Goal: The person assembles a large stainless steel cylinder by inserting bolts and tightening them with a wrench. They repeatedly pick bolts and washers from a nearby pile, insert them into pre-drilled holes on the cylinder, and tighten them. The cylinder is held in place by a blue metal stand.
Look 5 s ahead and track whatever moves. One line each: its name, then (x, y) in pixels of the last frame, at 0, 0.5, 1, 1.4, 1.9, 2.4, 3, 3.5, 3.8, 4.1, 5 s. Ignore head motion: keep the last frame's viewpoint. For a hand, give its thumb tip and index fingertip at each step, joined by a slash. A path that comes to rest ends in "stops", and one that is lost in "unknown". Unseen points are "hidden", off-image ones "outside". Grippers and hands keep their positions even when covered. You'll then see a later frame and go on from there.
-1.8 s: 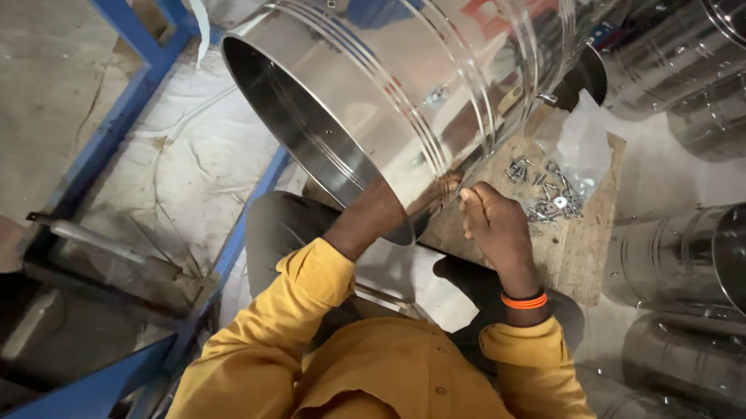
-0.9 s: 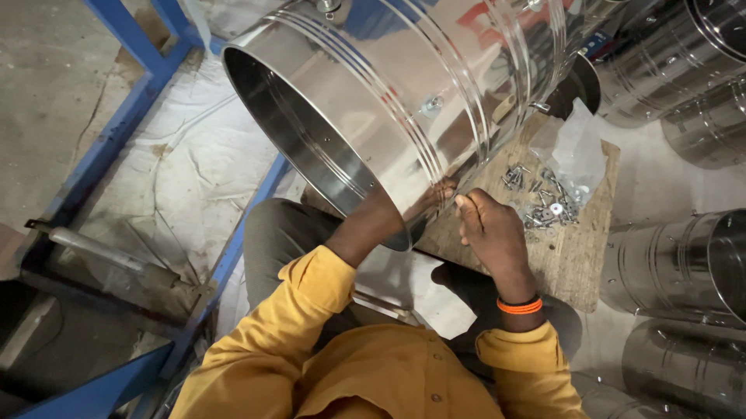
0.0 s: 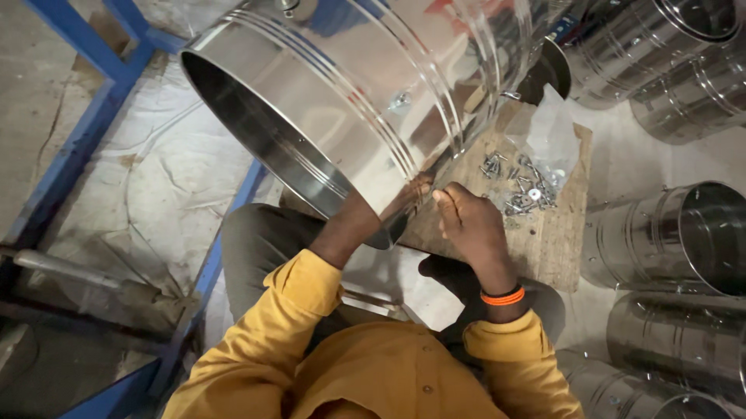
large stainless steel cylinder: (367, 95) (363, 93) (366, 89) (354, 87) (361, 82) (354, 78) (358, 76) (341, 76) (347, 68) (354, 62) (378, 52)
steel eye bolt: (432, 193) (430, 189) (432, 186) (437, 185) (433, 185) (431, 183) (434, 179) (437, 184) (427, 181) (433, 178) (430, 171)
left hand: (421, 190)/(426, 171) (417, 191)/(422, 170) (426, 179)/(424, 174) (410, 175)/(423, 174) (420, 177)/(433, 167) (405, 181)/(417, 175) (389, 186)/(412, 173) (398, 170)/(401, 176) (406, 168)/(410, 173) (410, 167)/(415, 170) (412, 171)/(423, 166)
right hand: (437, 192)/(443, 207) (436, 190)/(442, 205) (441, 189)/(436, 207) (447, 199)/(455, 179) (446, 180)/(438, 194) (443, 179)/(438, 197) (437, 191)/(443, 200) (448, 194)/(456, 186) (436, 177)/(433, 201) (441, 185)/(446, 185) (439, 173)/(434, 195)

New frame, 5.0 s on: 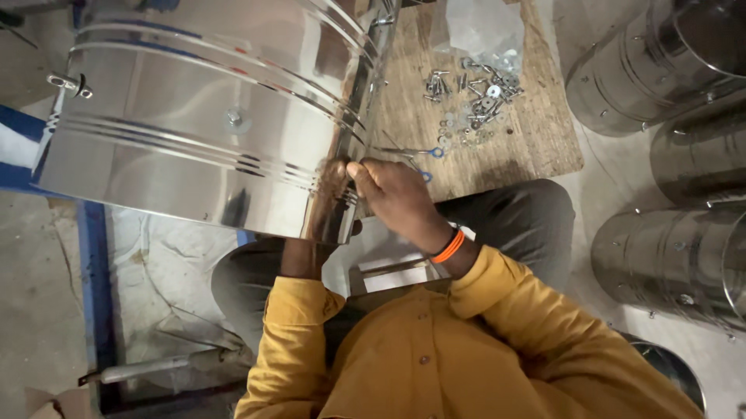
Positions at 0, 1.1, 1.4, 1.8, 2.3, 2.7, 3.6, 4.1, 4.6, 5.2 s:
large stainless steel cylinder: (219, 95) (216, 104) (219, 100) (220, 101) (224, 99) (226, 84) (240, 86) (231, 115) (234, 136) (232, 167)
blue-handled scissors: (414, 155) (414, 155) (414, 155) (414, 155) (414, 155) (414, 155) (406, 148) (420, 161) (413, 198) (384, 227)
steel eye bolt: (347, 169) (343, 175) (346, 174) (341, 177) (340, 184) (95, 102) stops
left hand: (333, 178)/(344, 162) (336, 174)/(346, 163) (333, 178)/(341, 166) (333, 177)/(343, 164) (337, 176)/(347, 161) (314, 240)/(318, 231) (300, 233)/(307, 222) (203, 207)/(193, 171) (233, 213)/(218, 194) (235, 226)/(230, 200)
right hand: (352, 170)/(366, 187) (348, 171)/(347, 194) (358, 190)/(365, 164) (368, 171)/(364, 167) (357, 184)/(360, 179) (420, 171)/(419, 161) (420, 172)/(417, 145) (426, 176)/(432, 168) (443, 220)/(427, 196) (405, 245)/(388, 230)

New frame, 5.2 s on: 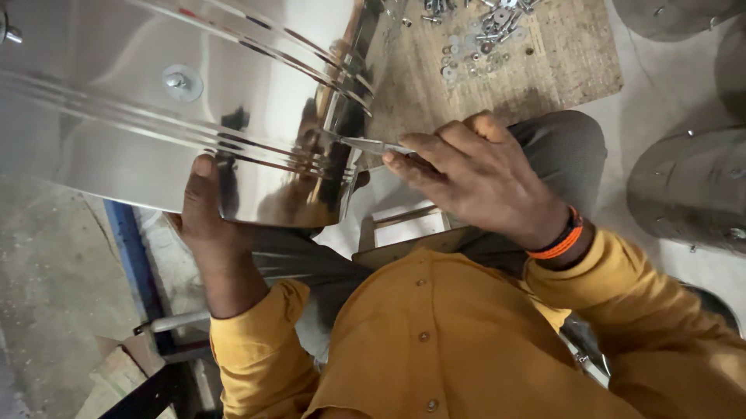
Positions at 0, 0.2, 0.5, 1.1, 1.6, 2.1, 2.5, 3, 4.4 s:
large stainless steel cylinder: (186, 87) (187, 88) (199, 49) outside outside (187, 10) (192, 19) (187, 10) (181, 14)
blue-handled scissors: (382, 147) (348, 148) (370, 139) (400, 127) (388, 110) (376, 93) (378, 109) (337, 87) (399, 106)
left hand: (205, 163)/(196, 132) (214, 163)/(213, 132) (236, 164)/(235, 147) (241, 159)/(225, 133) (288, 147)/(299, 139) (287, 141)/(297, 129) (292, 136)/(303, 124) (302, 130)/(304, 110) (299, 145)/(309, 136)
right hand: (414, 169)/(392, 152) (395, 206)/(376, 172) (425, 215)/(351, 176) (407, 142)/(386, 115) (350, 171)/(332, 162) (405, 113)/(386, 85) (396, 128)/(394, 108) (385, 106)/(379, 100) (399, 87)/(384, 100)

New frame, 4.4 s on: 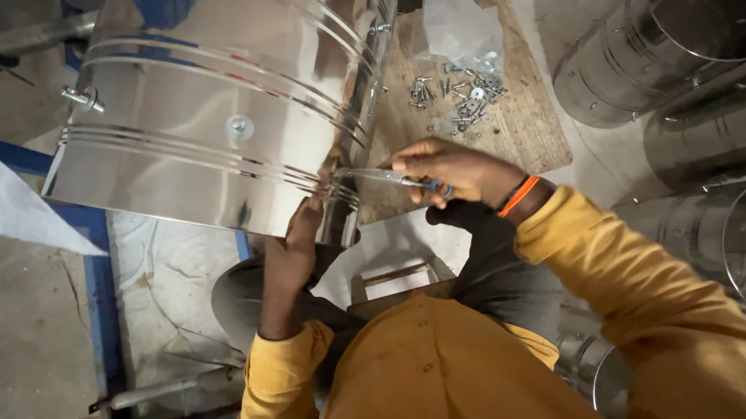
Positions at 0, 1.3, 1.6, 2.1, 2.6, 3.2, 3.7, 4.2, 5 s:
large stainless steel cylinder: (224, 102) (227, 110) (223, 111) (218, 114) (238, 104) (264, 107) (282, 116) stops
blue-handled scissors: (396, 178) (394, 178) (381, 175) (426, 210) (414, 183) stops
left hand: (312, 206)/(320, 199) (331, 208)/(337, 197) (327, 203)/(331, 192) (313, 206)/(318, 197) (355, 229)/(342, 215) (368, 251)/(364, 237) (364, 267)/(359, 258) (430, 260)/(432, 250) (435, 202)/(433, 205)
right hand: (397, 164)/(384, 173) (394, 197)/(390, 176) (418, 193)/(397, 169) (430, 210)/(407, 207) (439, 210)/(420, 179) (505, 148)/(501, 138) (514, 109)/(515, 85) (502, 110)/(499, 101) (444, 183)/(440, 176)

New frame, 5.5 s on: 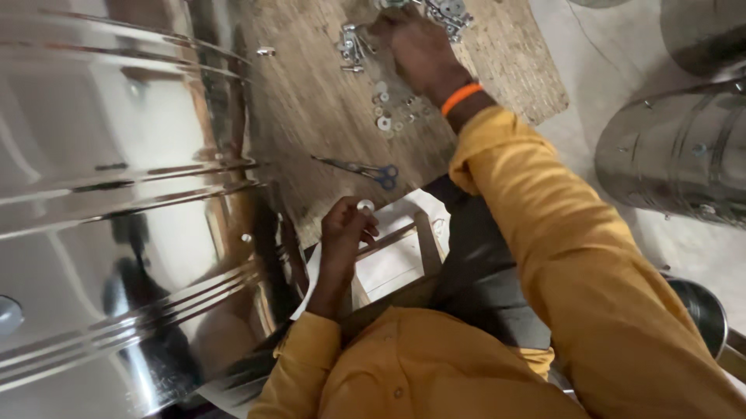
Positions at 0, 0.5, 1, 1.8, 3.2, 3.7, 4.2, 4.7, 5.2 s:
steel eye bolt: hidden hidden hidden (450, 56) hidden hidden hidden (536, 2) (346, 155)
small round washer: (366, 207) (370, 176) (373, 147) (440, 61) hidden hidden hidden hidden (356, 154)
left hand: (366, 210)/(370, 206) (372, 188)/(375, 182) (373, 154)/(373, 140) (432, 70)/(430, 62) (410, 47)/(422, 30) (414, 43)/(413, 34) (416, 41)/(413, 36) (444, 234)/(444, 229) (324, 265)/(327, 258)
right hand: (404, 51)/(380, 30) (403, 15)/(401, 12) (419, 32)/(417, 23) (444, 75)/(443, 49) outside outside outside (553, 4)/outside (370, 149)/(360, 140)

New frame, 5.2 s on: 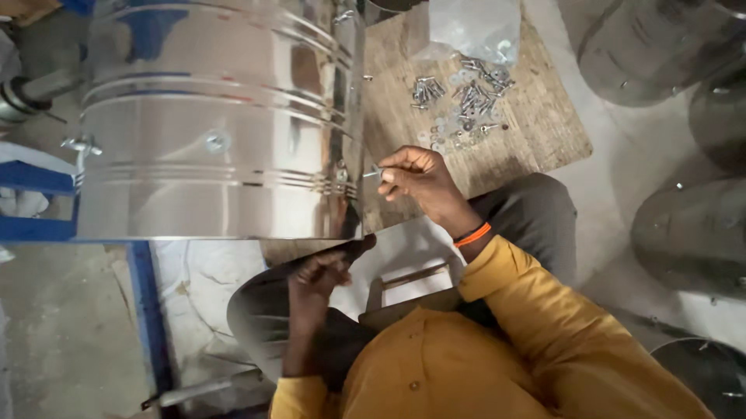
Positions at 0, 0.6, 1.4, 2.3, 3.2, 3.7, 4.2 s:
large stainless steel cylinder: (221, 105) (181, 139) (170, 140) (154, 149) (163, 149) (169, 190) (171, 189)
steel eye bolt: (373, 173) (311, 179) (301, 187) (294, 194) (299, 196) (300, 205) (293, 203)
left hand: (339, 267)/(342, 261) (292, 201)/(291, 197) (304, 193)/(309, 187) (291, 205)/(296, 190) (298, 205)/(301, 190) (295, 215)/(279, 195) (295, 214)/(286, 197)
right hand: (390, 170)/(385, 165) (321, 182)/(318, 173) (309, 190)/(309, 183) (301, 200)/(307, 188) (303, 206)/(300, 186) (309, 208)/(310, 203) (300, 205)/(304, 200)

